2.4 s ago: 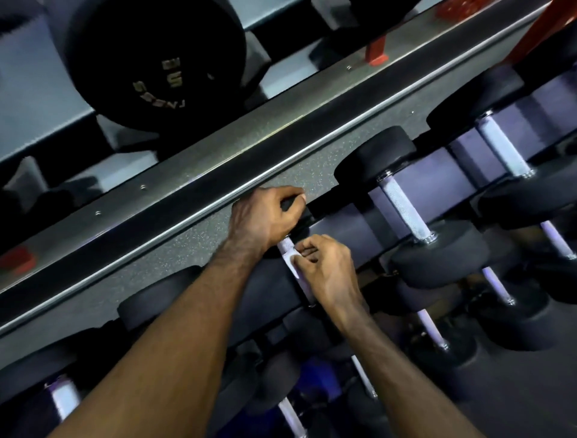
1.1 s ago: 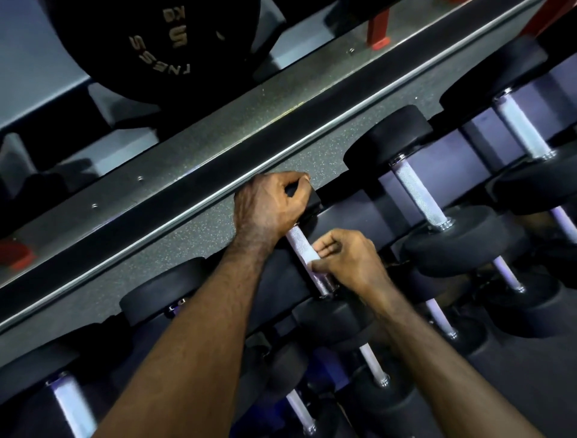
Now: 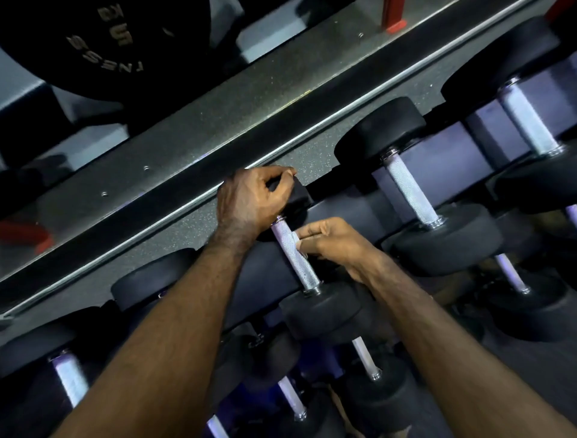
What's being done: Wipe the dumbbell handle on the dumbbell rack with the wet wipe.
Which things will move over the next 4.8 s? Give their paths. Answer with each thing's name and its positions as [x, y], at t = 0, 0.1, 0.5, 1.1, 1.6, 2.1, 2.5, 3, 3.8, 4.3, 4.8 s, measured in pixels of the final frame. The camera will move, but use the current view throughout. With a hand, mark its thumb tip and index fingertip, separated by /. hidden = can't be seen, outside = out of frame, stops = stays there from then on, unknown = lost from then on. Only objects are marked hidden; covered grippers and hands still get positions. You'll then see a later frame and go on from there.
white wet wipe: [296, 240] [299, 252] [284, 259] [283, 261] [273, 244] [286, 266] [307, 252] [285, 232] [273, 237] [282, 248] [278, 231]
right hand: [302, 252]/[294, 247] [306, 259]/[295, 258] [283, 277]/[289, 264] [283, 277]/[286, 267] [278, 258]/[280, 247] [287, 275]/[291, 265] [311, 254]/[293, 252] [284, 238]/[292, 229] [268, 252]/[279, 244] [285, 262]/[286, 264] [274, 244]/[280, 240]

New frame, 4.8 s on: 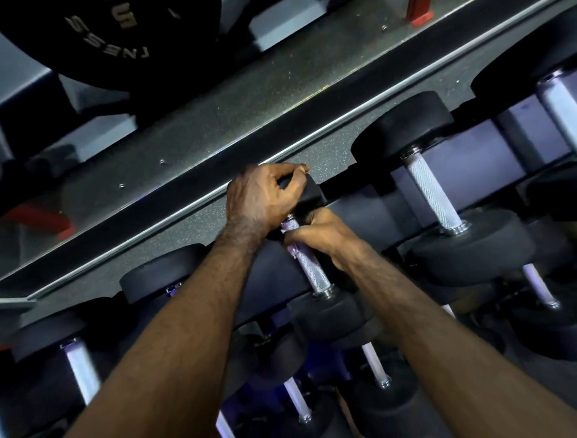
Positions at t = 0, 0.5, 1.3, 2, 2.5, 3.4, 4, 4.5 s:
white wet wipe: [288, 230] [303, 253] [300, 257] [303, 257] [310, 270] [299, 241] [428, 181] [440, 196]
left hand: [302, 163]/[304, 163] [300, 163]/[304, 164] [300, 164]/[305, 163] [301, 164]/[300, 171] [302, 163]/[302, 170] [302, 164]/[300, 172] [367, 133]/[350, 99] [467, 96]/[447, 97]
right hand: [283, 243]/[290, 240] [296, 269]/[304, 257] [313, 264]/[323, 255] [298, 253]/[313, 250] [308, 274]/[321, 267] [300, 246]/[304, 238] [433, 182]/[438, 178] [438, 192]/[445, 185]

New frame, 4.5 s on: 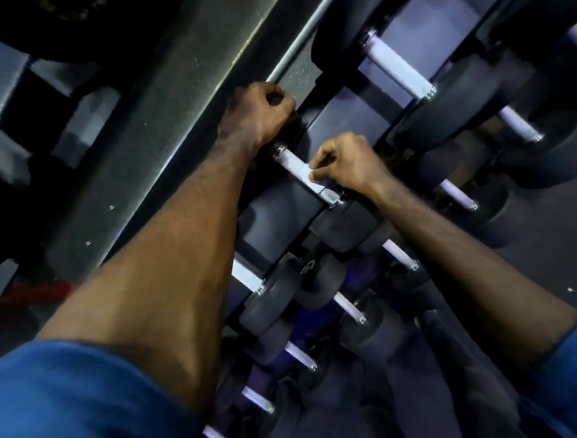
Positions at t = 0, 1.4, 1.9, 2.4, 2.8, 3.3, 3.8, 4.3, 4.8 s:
white wet wipe: [316, 181] [306, 189] [317, 180] [303, 167] [301, 157] [295, 172] [307, 179] [305, 161] [293, 161]
left hand: [293, 94]/[286, 93] [276, 84]/[277, 82] [277, 84]/[279, 83] [275, 83]/[279, 81] [277, 84]/[280, 83] [275, 85]/[277, 84] stops
right hand: [312, 178]/[316, 170] [317, 177]/[313, 188] [323, 179]/[316, 178] [303, 166]/[301, 161] [308, 171]/[310, 174] [294, 184]/[299, 185] [305, 195]/[311, 192] [314, 170]/[313, 172] [287, 167]/[294, 151]

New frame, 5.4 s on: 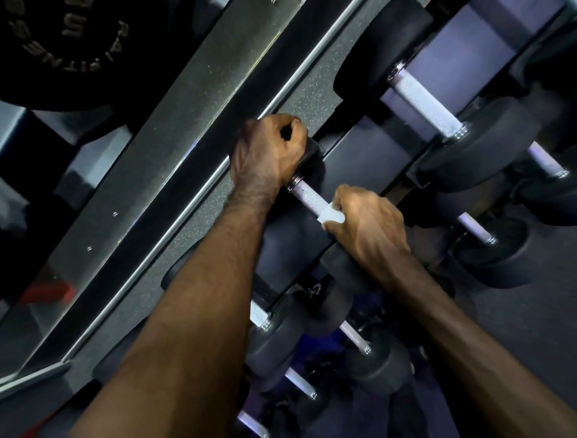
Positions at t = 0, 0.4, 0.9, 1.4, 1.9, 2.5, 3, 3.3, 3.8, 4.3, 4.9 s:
white wet wipe: [331, 216] [338, 221] [305, 206] [306, 207] [334, 212] [325, 215] [309, 200] [311, 202] [309, 201] [307, 198] [334, 218]
left hand: [298, 116]/[299, 123] [297, 118]/[292, 125] [298, 116]/[295, 125] [295, 115]/[294, 120] [293, 115]/[290, 129] [293, 117]/[292, 127] [293, 117]/[292, 133] [292, 114]/[292, 124] [292, 119]/[293, 137] [289, 121]/[288, 140] [293, 117]/[290, 132]
right hand: [325, 221]/[339, 206] [335, 232]/[342, 218] [303, 231]/[312, 215] [298, 208]/[298, 207] [336, 225]/[335, 221] [326, 220]/[332, 204] [311, 208]/[315, 192] [314, 211]/[319, 197] [310, 210]/[315, 195] [303, 202]/[315, 192] [334, 225]/[341, 213]

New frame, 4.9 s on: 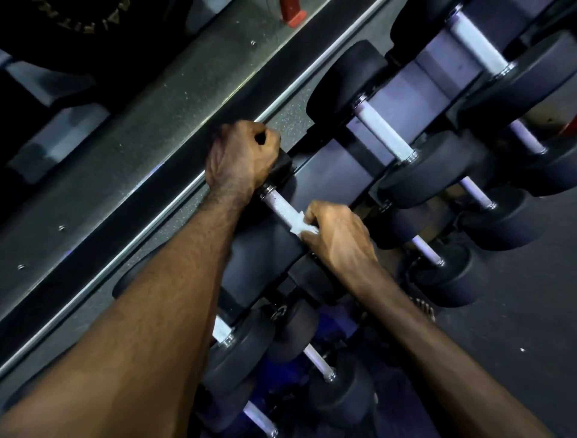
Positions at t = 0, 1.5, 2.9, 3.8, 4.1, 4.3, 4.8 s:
white wet wipe: [303, 227] [395, 134] [372, 141] [369, 133] [381, 117] [394, 136] [378, 118]
left hand: [270, 128]/[265, 143] [383, 29]/[375, 34] [378, 30]/[368, 33] stops
right hand: [303, 233]/[310, 222] [403, 136]/[401, 128] [374, 156]/[375, 146] [374, 138]/[373, 132] [391, 117]/[379, 125] [390, 134]/[390, 131] [375, 119]/[380, 116]

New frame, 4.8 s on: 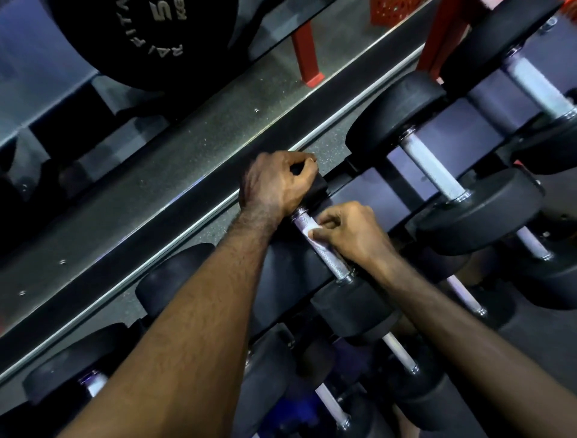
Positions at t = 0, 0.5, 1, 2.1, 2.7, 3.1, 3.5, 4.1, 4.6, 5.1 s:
white wet wipe: [315, 232] [310, 237] [311, 238] [315, 236] [318, 248] [336, 260] [334, 259] [311, 225] [329, 248] [328, 249]
right hand: [310, 234]/[318, 230] [291, 228]/[317, 238] [308, 255]/[309, 251] [307, 254]/[317, 248] [332, 258]/[328, 255] [332, 262]/[342, 254] [329, 260]/[347, 249] [307, 233]/[315, 220] [324, 252]/[331, 250] [322, 259]/[340, 247]

